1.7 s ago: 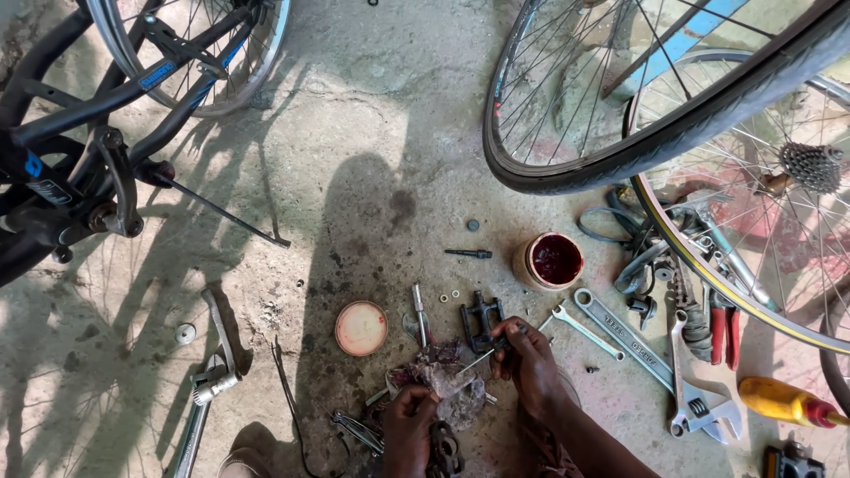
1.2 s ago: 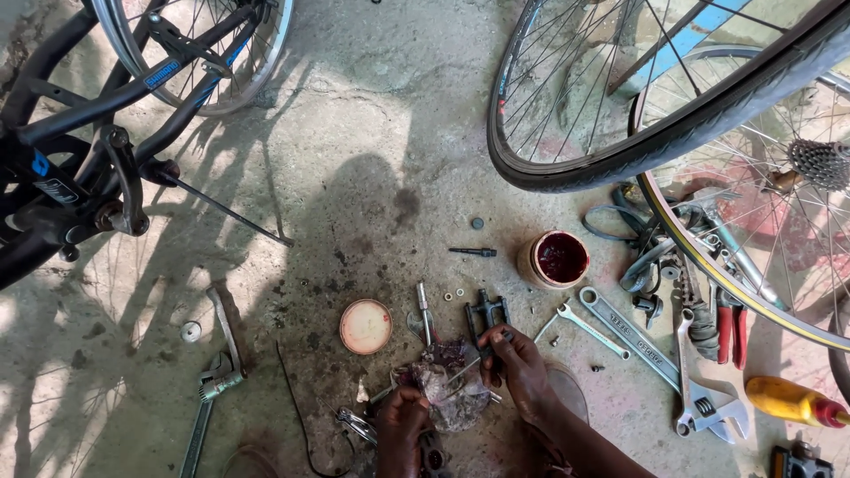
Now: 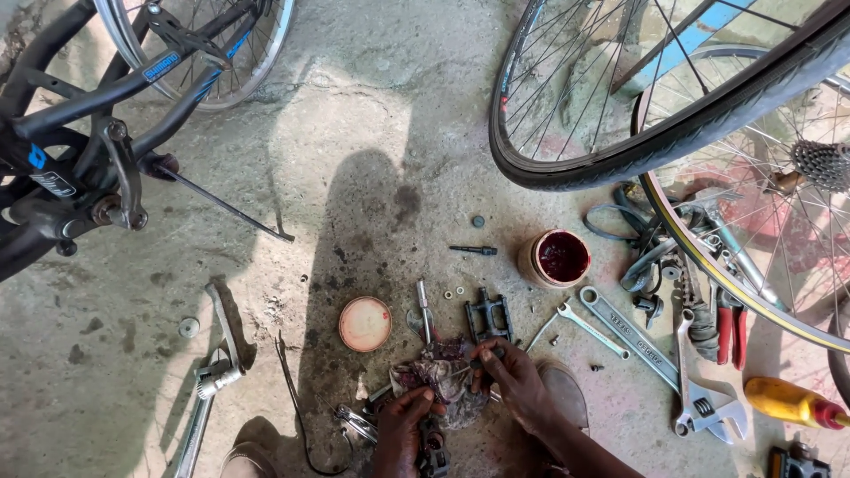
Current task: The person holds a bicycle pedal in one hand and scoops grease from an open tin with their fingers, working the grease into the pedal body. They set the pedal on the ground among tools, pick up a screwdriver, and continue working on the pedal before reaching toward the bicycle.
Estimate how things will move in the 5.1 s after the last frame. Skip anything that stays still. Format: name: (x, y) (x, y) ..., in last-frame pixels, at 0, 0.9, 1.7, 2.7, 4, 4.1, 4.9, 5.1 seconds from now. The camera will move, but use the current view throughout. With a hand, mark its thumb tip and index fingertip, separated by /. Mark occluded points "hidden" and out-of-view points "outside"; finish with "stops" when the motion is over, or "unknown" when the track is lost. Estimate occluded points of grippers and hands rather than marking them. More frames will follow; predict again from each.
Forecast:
black pedal with orange reflector: (433, 450) (432, 432) (431, 437) (447, 436) (431, 425) (429, 427) (377, 398) (365, 391)
small screwdriver with dark handle: (475, 365) (472, 372) (502, 317) (518, 306) stops
left hand: (425, 396)/(430, 389) (425, 387)/(434, 395) (426, 396)/(434, 399) (436, 382)/(444, 390) (409, 380)/(420, 387) (407, 380)/(421, 391) (395, 379)/(402, 366) (331, 364)/(347, 350)
right hand: (483, 353)/(471, 358) (477, 372)/(465, 372) (512, 336)/(514, 326) (448, 392)/(449, 391) (436, 404)/(434, 411) (434, 409)/(433, 413) (519, 344)/(505, 341) (526, 327)/(514, 336)

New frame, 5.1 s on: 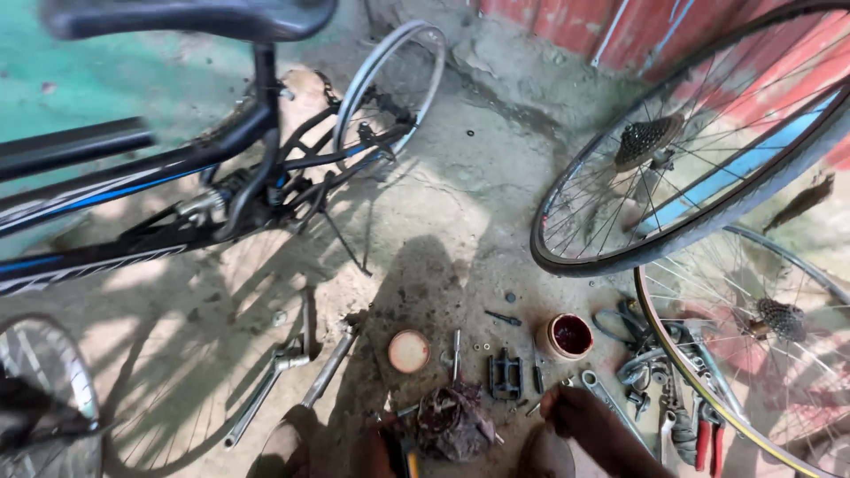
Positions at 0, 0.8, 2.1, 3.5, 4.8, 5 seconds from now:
black pedal with orange reflector: (402, 454) (348, 339) (331, 386) (400, 430) (403, 407) (392, 402)
small screwdriver with dark handle: (538, 373) (538, 373) (538, 373) (538, 373) (538, 373) (558, 417)
left hand: (384, 419)/(398, 414) (284, 290)/(313, 292) (330, 311)/(353, 310) (432, 365)/(420, 357) (422, 339)/(421, 337) (413, 331)/(413, 332)
right hand: (555, 410)/(545, 414) (452, 354)/(439, 344) (451, 364)/(444, 350) (461, 323)/(442, 298) (556, 426)/(561, 431) (556, 428)/(565, 438)

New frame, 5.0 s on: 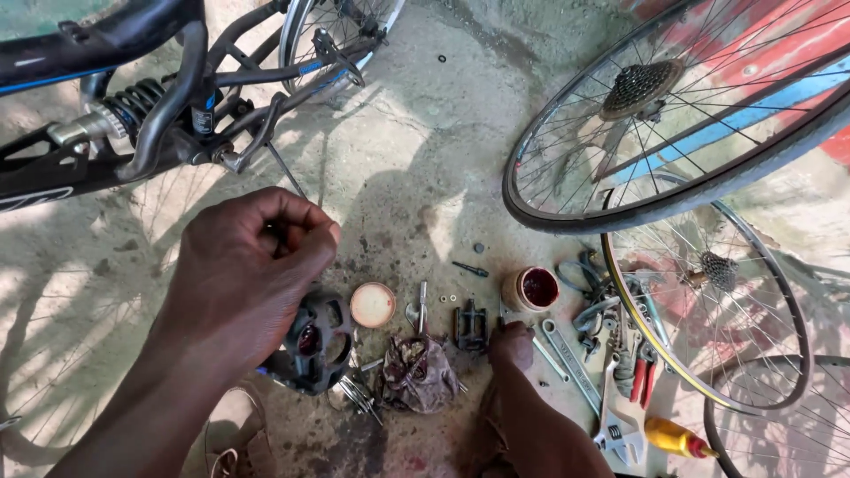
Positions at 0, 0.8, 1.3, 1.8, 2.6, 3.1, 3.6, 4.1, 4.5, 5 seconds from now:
black pedal with orange reflector: (311, 341) (329, 337) (334, 336) (338, 332) (284, 309) (240, 367) (263, 368) (272, 369) (269, 359) (218, 327)
small screwdriver with dark handle: (502, 317) (559, 298) (544, 293) (549, 293) (518, 198) (449, 201) (456, 192) (473, 206) (470, 202) (396, 352)
left hand: (335, 246)/(335, 247) (352, 244)/(349, 246) (356, 242)/(356, 245) (361, 240)/(361, 245) (299, 183)/(302, 186) (276, 218)/(271, 203) (306, 219)/(308, 202) (322, 235)/(323, 212) (308, 215)/(316, 198) (139, 118)/(236, 166)
right hand: (498, 325)/(505, 332) (565, 308)/(569, 306) (548, 294)/(551, 292) (556, 301)/(556, 297) (573, 192)/(558, 180) (580, 160)/(526, 158) (572, 171)/(520, 161) (576, 171)/(522, 168) (587, 174)/(528, 167) (541, 277)/(504, 244)

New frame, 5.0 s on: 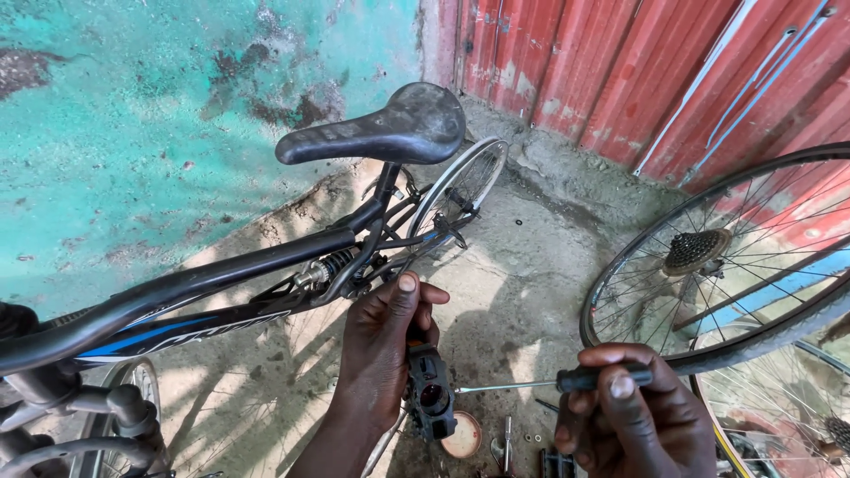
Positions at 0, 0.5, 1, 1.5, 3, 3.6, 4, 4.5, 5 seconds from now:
small screwdriver with dark handle: (554, 382) (504, 427) (453, 450) (453, 454) (452, 459) (455, 457) (461, 455) stops
right hand: (617, 377)/(591, 356) (528, 456)/(534, 419) outside outside outside outside outside outside outside

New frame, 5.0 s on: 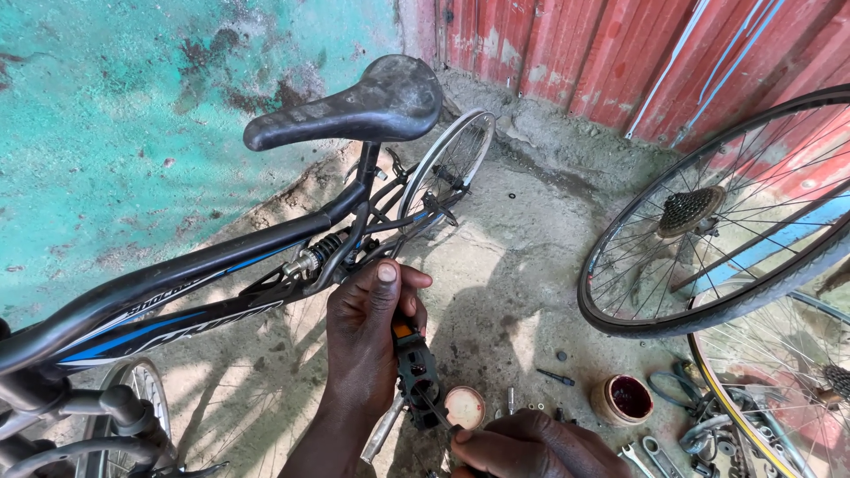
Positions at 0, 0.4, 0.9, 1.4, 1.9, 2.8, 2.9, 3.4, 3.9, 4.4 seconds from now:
right hand: (461, 471)/(458, 460) (458, 466)/(456, 451) (454, 450)/(458, 440) (457, 457)/(457, 443) (452, 453)/(457, 443) (449, 460)/(454, 451) (449, 459)/(454, 452) (448, 455)/(458, 455) stops

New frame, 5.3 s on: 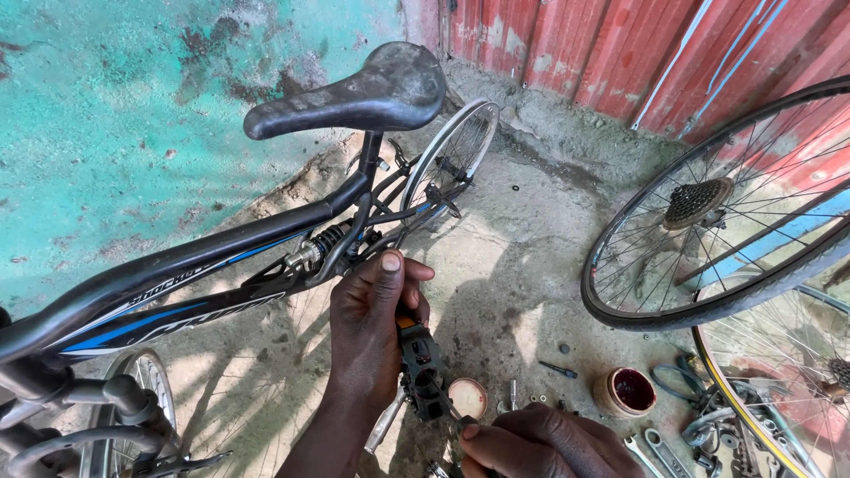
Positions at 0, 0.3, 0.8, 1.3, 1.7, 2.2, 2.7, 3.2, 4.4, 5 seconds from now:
black pedal with orange reflector: (421, 368) (420, 368) (421, 369) (421, 370) (421, 368) (420, 368) (421, 372) (420, 371) (423, 369) (425, 292)
small screwdriver with dark handle: (462, 421) (458, 422) (457, 420) (461, 420) (461, 422) (458, 424) (458, 423) (458, 421) (522, 447) (547, 356)
left hand: (395, 260)/(428, 278) (392, 261)/(427, 279) (393, 261)/(428, 279) (395, 262)/(428, 280) (393, 262)/(428, 279) (393, 263)/(426, 278) (396, 264)/(429, 280) (394, 262)/(427, 279) (397, 261)/(431, 279) (385, 279)/(403, 279)
right hand: (458, 447)/(466, 447) (456, 453)/(460, 449) (454, 460)/(455, 451) (458, 447)/(462, 441) (455, 447)/(464, 443) (454, 455)/(462, 448) (452, 458)/(460, 452) (451, 456)/(459, 452) (560, 476)/(559, 461) (549, 343)/(552, 356)

